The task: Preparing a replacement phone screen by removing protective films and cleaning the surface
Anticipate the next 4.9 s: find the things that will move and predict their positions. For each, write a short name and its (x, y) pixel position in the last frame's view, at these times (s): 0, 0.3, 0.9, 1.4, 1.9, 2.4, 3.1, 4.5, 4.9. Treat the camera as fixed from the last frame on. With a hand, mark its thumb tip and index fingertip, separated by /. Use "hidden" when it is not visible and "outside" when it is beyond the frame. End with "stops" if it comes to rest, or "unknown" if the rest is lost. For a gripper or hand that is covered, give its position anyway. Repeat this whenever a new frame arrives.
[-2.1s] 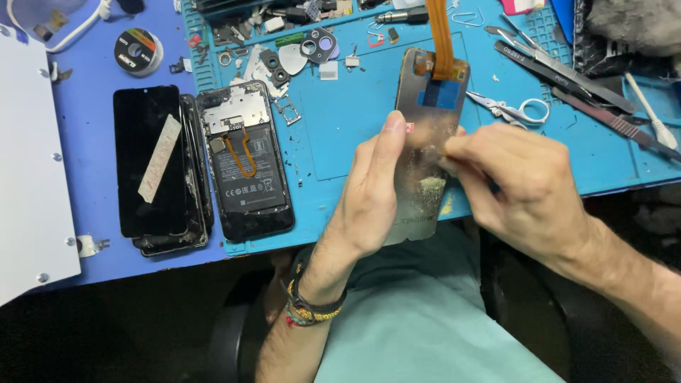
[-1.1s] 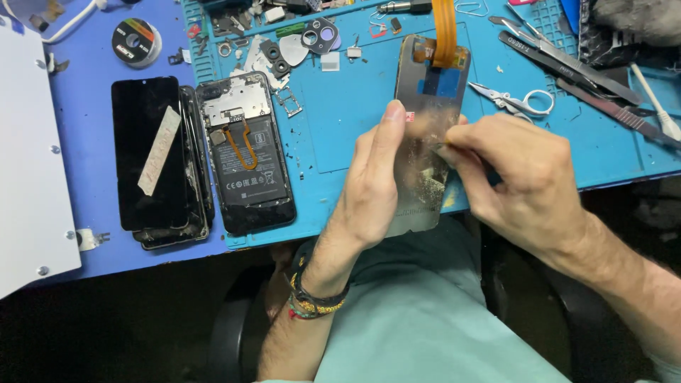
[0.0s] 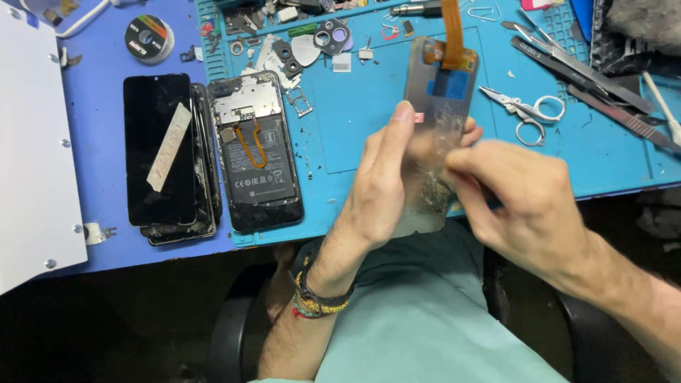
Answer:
phone screen with orange flex cable: (434, 136) (434, 134) (436, 133) (436, 135) (438, 135) (433, 135) (437, 134) (407, 166) (358, 177)
razor blade with yellow edge: (441, 172) (439, 176) (432, 168) (433, 173) (435, 175) (462, 156) (449, 151) (557, 175) (557, 175)
grey cleaning cloth: (646, 18) (646, 18) (646, 18) (646, 18) (646, 18) (646, 18) (646, 18) outside (440, 205)
left hand: (406, 106)/(473, 129) (406, 103)/(473, 132) (406, 104)/(473, 126) (408, 107)/(474, 132) (411, 104)/(477, 133) (402, 115)/(450, 121) (414, 107)/(478, 131) (354, 117)/(451, 118) (275, 161)/(362, 82)
right hand: (450, 169)/(448, 173) (449, 173)/(450, 177) (442, 160)/(445, 169) (446, 168)/(445, 174) (445, 172)/(448, 172) (466, 159)/(462, 159) (455, 162)/(461, 167) outside (450, 230)/(431, 161)

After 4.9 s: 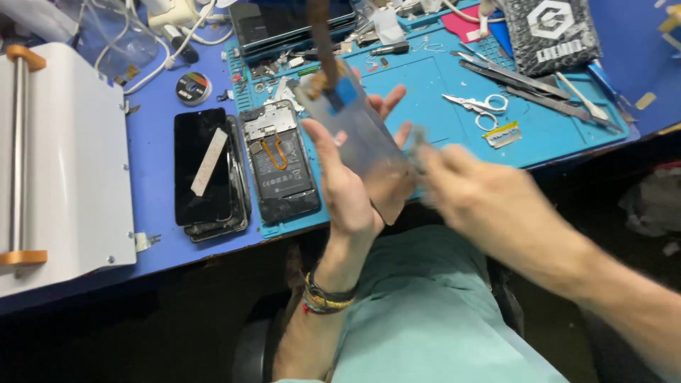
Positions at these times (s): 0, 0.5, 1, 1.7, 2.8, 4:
phone screen with orange flex cable: (360, 140) (298, 122) (295, 210) (250, 263) (298, 269) (415, 167)
grey cleaning cloth: (422, 165) (445, 154) (524, 214) hidden hidden (563, 13)
left hand: (303, 128)/(356, 78) (218, 129)/(275, 44) (231, 212)/(299, 145) (180, 281)/(251, 191) (236, 281)/(297, 212) (373, 133)/(446, 133)
right hand: (436, 193)/(411, 137) (465, 183)/(446, 158) (544, 187)/(548, 186) (485, 174)/(482, 179) (589, 196)/(577, 197) (576, 44)/(581, 25)

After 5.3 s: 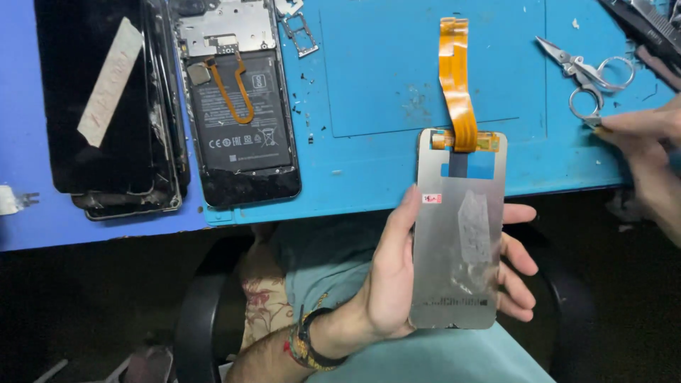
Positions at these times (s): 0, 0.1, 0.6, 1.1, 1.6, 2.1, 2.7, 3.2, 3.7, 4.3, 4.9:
phone screen with orange flex cable: (459, 229) (464, 241) (460, 222) (457, 193) (448, 183) (455, 180) (462, 182) (438, 172) (451, 177) stops
razor blade with yellow edge: (597, 127) (601, 127) (533, 148) (426, 179) (427, 175) (428, 170) (430, 164) (411, 176) (416, 161) (432, 170) (388, 156)
left hand: (412, 188)/(532, 216) (417, 205)/(535, 229) (409, 218)/(508, 217) (399, 184)/(507, 220) (401, 187)/(461, 192) (411, 174)/(461, 168) (408, 178)/(418, 164) (382, 169)/(455, 156) (392, 170)/(431, 155) (403, 173)/(436, 165) (399, 170)/(424, 150)

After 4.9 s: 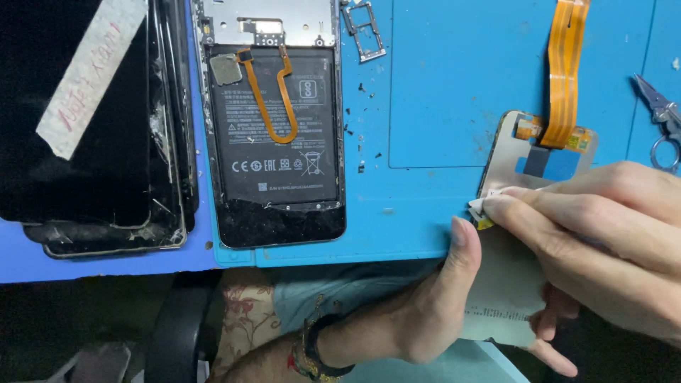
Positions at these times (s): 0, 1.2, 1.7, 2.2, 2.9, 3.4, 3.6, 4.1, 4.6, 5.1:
phone screen with orange flex cable: (524, 228) (531, 231) (524, 234) (538, 260) (525, 259) (525, 254) (522, 254) (541, 257) (534, 255) (525, 253)
razor blade with yellow edge: (482, 212) hidden hidden hidden hidden outside outside outside hidden hidden
left hand: (470, 217)/(478, 184) (453, 214)/(571, 307) (429, 212)/(569, 304) (478, 250)/(592, 306) (460, 245)/(581, 291) (468, 244)/(582, 296) (473, 252)/(575, 290) outside/(557, 325) outside/(545, 339) outside/(489, 290)

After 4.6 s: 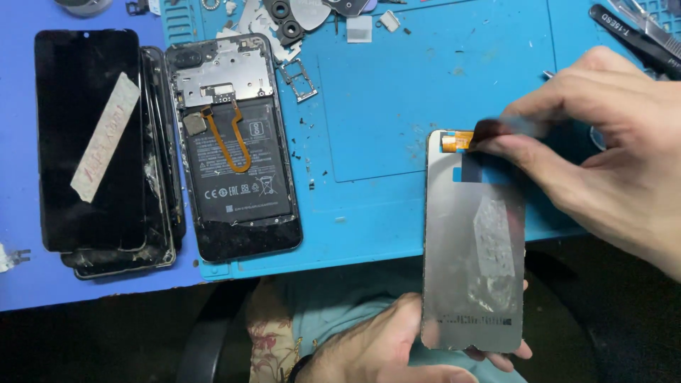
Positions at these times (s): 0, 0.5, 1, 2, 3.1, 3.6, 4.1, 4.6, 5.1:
left hand: (473, 374)/(514, 327) (441, 377)/(457, 285) (471, 280)/(488, 242) (457, 250)/(478, 214) (448, 225)/(463, 202) (464, 214)/(453, 216) (466, 212)/(463, 214) (462, 207)/(461, 213) (472, 210)/(468, 223)
right hand: (487, 134)/(511, 129) (486, 130)/(515, 131) (484, 134)/(508, 123) (450, 139)/(462, 139) (475, 128)/(478, 130) (476, 120)/(481, 125) (477, 118)/(480, 127) (473, 117)/(476, 122) (476, 116)/(483, 124)

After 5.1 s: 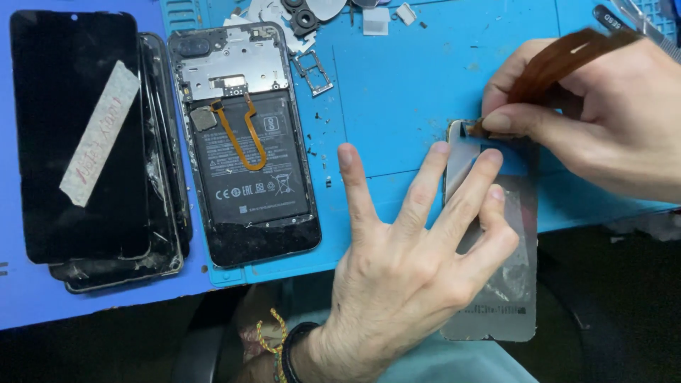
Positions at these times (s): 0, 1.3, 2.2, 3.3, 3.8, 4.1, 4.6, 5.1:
phone screen with orange flex cable: (491, 231) (510, 231) stops
left hand: (494, 202)/(491, 215) (511, 255)/(499, 273) (507, 263)/(497, 271) (513, 238)/(510, 231) (446, 177)/(501, 138) (537, 70)/(551, 65) (516, 92)/(498, 89) (511, 93)/(493, 91)
right hand: (488, 110)/(494, 118) (508, 188)/(490, 158) (516, 152)/(517, 137) (510, 148)/(506, 109) (545, 107)/(541, 92) (568, 115)/(552, 111) (542, 97)/(555, 89) (533, 94)/(544, 84)

